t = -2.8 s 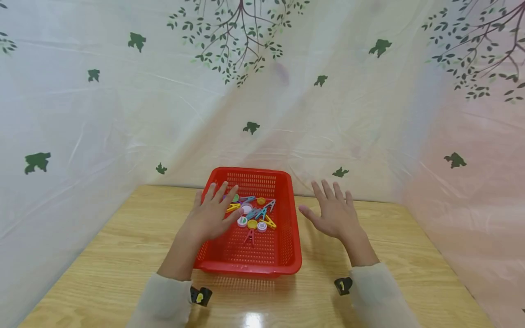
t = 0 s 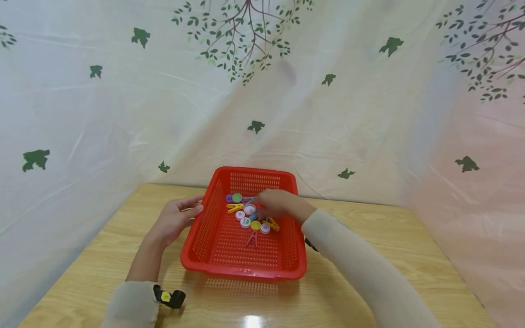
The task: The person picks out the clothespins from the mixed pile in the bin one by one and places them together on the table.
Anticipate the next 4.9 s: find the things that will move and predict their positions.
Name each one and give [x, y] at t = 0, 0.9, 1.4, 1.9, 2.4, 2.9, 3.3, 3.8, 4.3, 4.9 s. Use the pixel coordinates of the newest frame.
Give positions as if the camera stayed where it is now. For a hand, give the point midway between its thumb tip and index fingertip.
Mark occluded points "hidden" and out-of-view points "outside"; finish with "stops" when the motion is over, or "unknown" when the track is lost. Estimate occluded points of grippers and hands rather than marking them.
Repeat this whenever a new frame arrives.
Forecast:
light blue clothespin: [255, 216] [255, 216] [254, 216] [254, 212] [257, 198] [269, 190] [287, 185] [307, 189] [324, 203] [346, 212]
right hand: [254, 213] [253, 212] [254, 216] [254, 213] [260, 202] [271, 193] [290, 190] [306, 193] [323, 206] [345, 216]

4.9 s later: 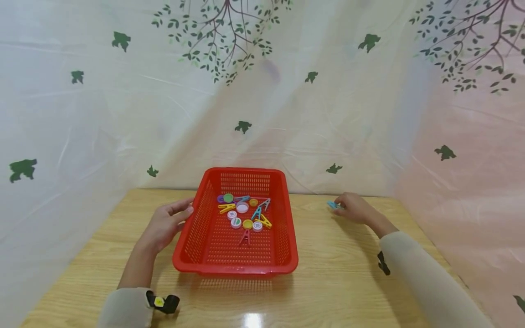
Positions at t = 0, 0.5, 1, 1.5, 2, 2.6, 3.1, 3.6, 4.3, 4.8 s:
light blue clothespin: [334, 206] [345, 208] [354, 208] [352, 207] [353, 207] [356, 211] stops
right hand: [333, 210] [345, 210] [354, 210] [353, 208] [354, 206] [335, 190] [312, 185] [287, 189] [256, 220] [247, 238]

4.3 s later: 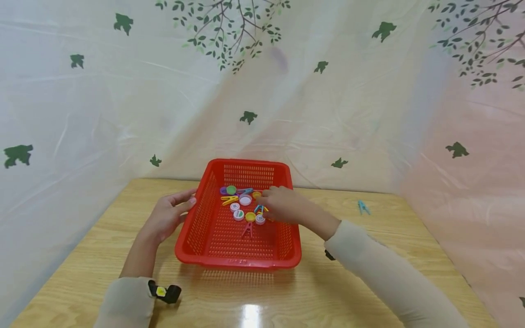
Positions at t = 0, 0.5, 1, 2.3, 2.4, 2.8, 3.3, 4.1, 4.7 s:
red clothespin: [248, 230] [248, 230] [247, 230] [246, 230] [246, 230] [246, 226] [249, 219] [262, 197] [289, 181]
right hand: [260, 214] [250, 232] [247, 239] [246, 236] [246, 236] [245, 231] [250, 227] [263, 202] [288, 187]

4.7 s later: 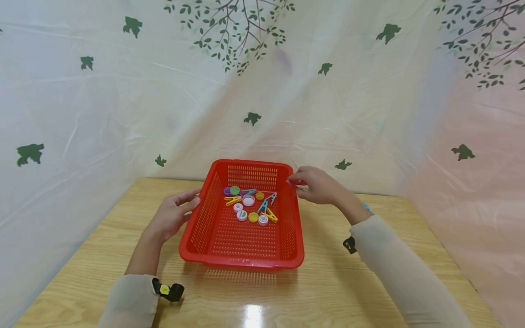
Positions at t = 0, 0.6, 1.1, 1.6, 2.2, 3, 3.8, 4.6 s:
red clothespin: [292, 182] [316, 184] [335, 188] [347, 200] [348, 206] stops
right hand: [292, 187] [317, 186] [335, 190] [345, 202] [346, 211] [348, 208] [326, 184] [286, 180]

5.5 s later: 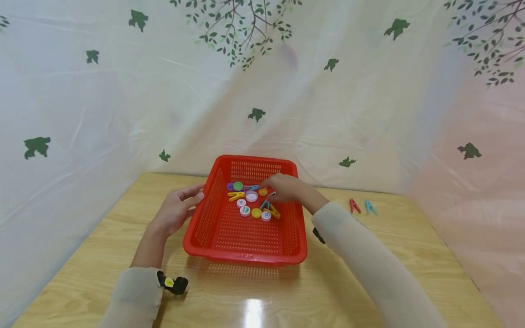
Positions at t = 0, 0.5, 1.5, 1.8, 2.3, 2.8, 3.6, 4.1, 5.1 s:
pale grey clothespin: [271, 197] [265, 202] [263, 203] [260, 209] [258, 208] [254, 211] [251, 210] [248, 207] [249, 194]
right hand: [263, 196] [261, 200] [259, 213] [256, 217] [255, 214] [253, 215] [255, 218] [254, 212] [257, 199]

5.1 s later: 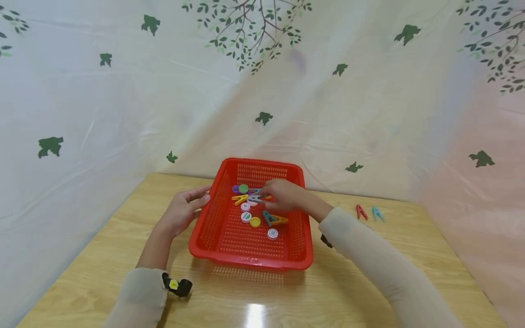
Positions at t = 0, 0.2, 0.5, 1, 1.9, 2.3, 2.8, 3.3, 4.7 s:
pale grey clothespin: [255, 198] [258, 196] [268, 196] [286, 189] [325, 189] [341, 196] [346, 207] [346, 211] [346, 213]
right hand: [262, 202] [265, 200] [274, 200] [294, 196] [330, 195] [343, 203] [350, 213] [347, 216] [330, 190]

